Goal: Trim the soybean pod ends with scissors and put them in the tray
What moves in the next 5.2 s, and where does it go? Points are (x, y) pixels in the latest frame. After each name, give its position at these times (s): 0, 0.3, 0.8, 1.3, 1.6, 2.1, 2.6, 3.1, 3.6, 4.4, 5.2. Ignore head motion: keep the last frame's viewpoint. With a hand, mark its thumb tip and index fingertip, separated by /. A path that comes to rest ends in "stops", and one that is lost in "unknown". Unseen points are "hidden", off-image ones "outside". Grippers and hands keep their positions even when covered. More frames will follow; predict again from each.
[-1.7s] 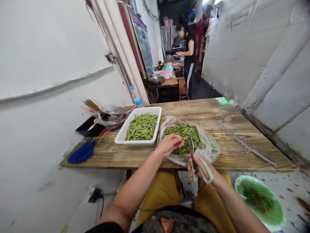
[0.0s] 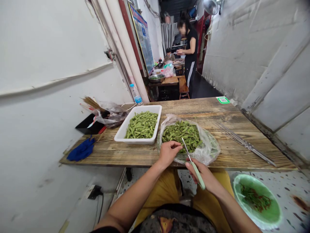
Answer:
mint-green-handled scissors: (191, 162) (191, 160) (190, 160) (191, 159) (200, 155) (200, 160) (194, 159) (194, 160) (193, 159) (198, 160) (195, 156)
green soybean pod: hidden hidden hidden hidden hidden (184, 140) (184, 144) (180, 145) (185, 147) hidden hidden
left hand: (182, 147)/(182, 146) (182, 145)/(181, 145) (181, 140)/(177, 142) (177, 137)/(174, 140) (149, 124)/(148, 119) (186, 140)/(187, 140) (185, 144)/(186, 148) (184, 143)/(182, 145) (185, 143)/(179, 145) (157, 123)/(156, 122) (186, 142)/(185, 142)
right hand: (186, 165)/(184, 164) (183, 164)/(184, 163) (185, 160)/(183, 161) (185, 160)/(184, 161) (196, 152)/(192, 153) (193, 159)/(191, 159) (188, 163)/(187, 159) (188, 162)/(187, 161) (189, 157)/(187, 167) (195, 155)/(190, 159) (190, 157)/(187, 158)

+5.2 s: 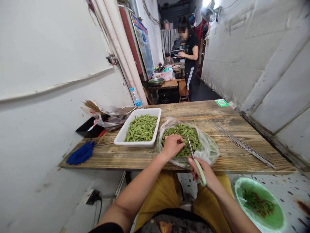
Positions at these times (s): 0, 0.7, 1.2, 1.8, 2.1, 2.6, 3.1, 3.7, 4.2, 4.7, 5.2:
mint-green-handled scissors: (194, 159) (193, 161) (193, 160) (198, 163) (196, 166) (190, 163) (190, 161) (190, 161) (190, 160) (193, 161) (192, 163)
green soybean pod: hidden hidden hidden hidden (176, 148) (178, 146) (179, 149) (180, 150) (181, 146) (149, 130) hidden
left hand: (185, 144)/(184, 144) (183, 141)/(179, 142) (181, 140)/(178, 142) (180, 154)/(180, 154) (178, 147)/(178, 148) (180, 144)/(178, 144) (182, 148)/(181, 148) (183, 147)/(180, 148) (181, 142)/(176, 145) (153, 129)/(152, 127) (171, 138)/(170, 139)
right hand: (189, 159)/(186, 161) (187, 160)/(189, 169) (186, 161)/(187, 163) (192, 161)/(190, 163) (190, 165)/(188, 166) (184, 164)/(183, 165) (184, 162)/(183, 163) (184, 164)/(185, 164) (185, 159)/(183, 163) (188, 160)/(186, 161) (187, 163)/(185, 163)

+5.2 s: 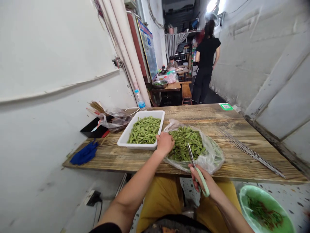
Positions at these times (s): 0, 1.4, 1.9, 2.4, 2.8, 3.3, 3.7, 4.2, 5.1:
green soybean pod: hidden (182, 149) (156, 135) hidden hidden hidden hidden hidden hidden
left hand: (174, 141)/(173, 142) (183, 145)/(176, 147) (159, 133)/(157, 134) (176, 150)/(174, 149) (183, 152)/(183, 154) (186, 153)/(186, 155) (186, 149)/(184, 148) (188, 153)/(185, 150) (173, 138)/(174, 137)
right hand: (190, 168)/(188, 168) (188, 165)/(190, 175) (189, 165)/(190, 171) (190, 166)/(191, 177) (188, 168)/(185, 169) unknown

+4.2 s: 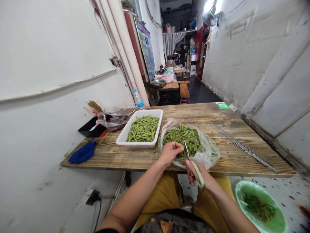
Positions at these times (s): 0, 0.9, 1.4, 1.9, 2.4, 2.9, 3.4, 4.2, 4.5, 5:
green soybean pod: hidden hidden (182, 143) (183, 146) (180, 147) (170, 142) hidden hidden hidden hidden
left hand: (186, 149)/(183, 147) (172, 135)/(172, 135) (183, 145)/(182, 151) (185, 146)/(183, 148) (183, 144)/(177, 144) (169, 139)/(168, 140) (171, 136)/(173, 140) (179, 143)/(178, 143) (182, 142)/(181, 142) (182, 146)/(181, 152)
right hand: (185, 161)/(187, 169) (187, 163)/(185, 167) (187, 162)/(185, 164) (187, 162)/(186, 165) (188, 162)/(188, 170) (186, 162)/(186, 167) (187, 162)/(188, 171) (186, 159)/(189, 169) (184, 161)/(187, 168) (185, 163)/(183, 162)

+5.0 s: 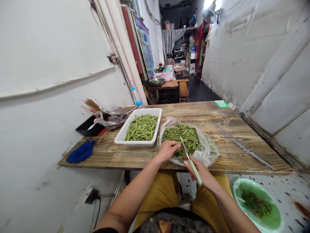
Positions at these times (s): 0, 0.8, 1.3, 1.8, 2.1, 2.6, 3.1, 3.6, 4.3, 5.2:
green soybean pod: hidden hidden (176, 136) (179, 146) (178, 147) (179, 143) (182, 148) hidden hidden hidden
left hand: (181, 145)/(180, 150) (163, 127)/(165, 126) (178, 136)/(177, 140) (182, 146)/(180, 150) (182, 148)/(180, 150) (182, 141)/(178, 141) (185, 146)/(181, 147) (152, 125)/(151, 116) (182, 143)/(182, 145) (180, 141)/(175, 141)
right hand: (184, 162)/(182, 161) (187, 160)/(185, 160) (186, 161)/(184, 162) (184, 163)/(186, 168) (183, 163)/(184, 167) (186, 159)/(185, 167) (184, 160)/(186, 168) (186, 160)/(184, 162) (187, 161)/(185, 163) (187, 163)/(186, 168)

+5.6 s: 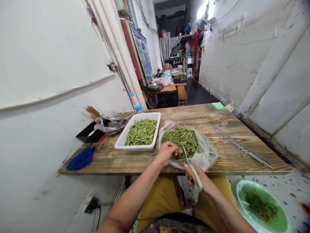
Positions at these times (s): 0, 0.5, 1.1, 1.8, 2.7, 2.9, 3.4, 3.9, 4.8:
left hand: (180, 147)/(174, 147) (145, 133)/(143, 130) (170, 144)/(173, 144) (181, 148)/(179, 150) (171, 146)/(167, 150) (170, 146)/(166, 149) (169, 143)/(164, 147) (181, 151)/(180, 151) (182, 151)/(183, 150)
right hand: (184, 164)/(186, 173) (185, 164)/(184, 167) (184, 166)/(183, 168) (184, 165)/(183, 166) (185, 162)/(186, 166) (185, 163)/(185, 166) (185, 163)/(185, 167) (188, 164)/(188, 169) (185, 166)/(186, 170)

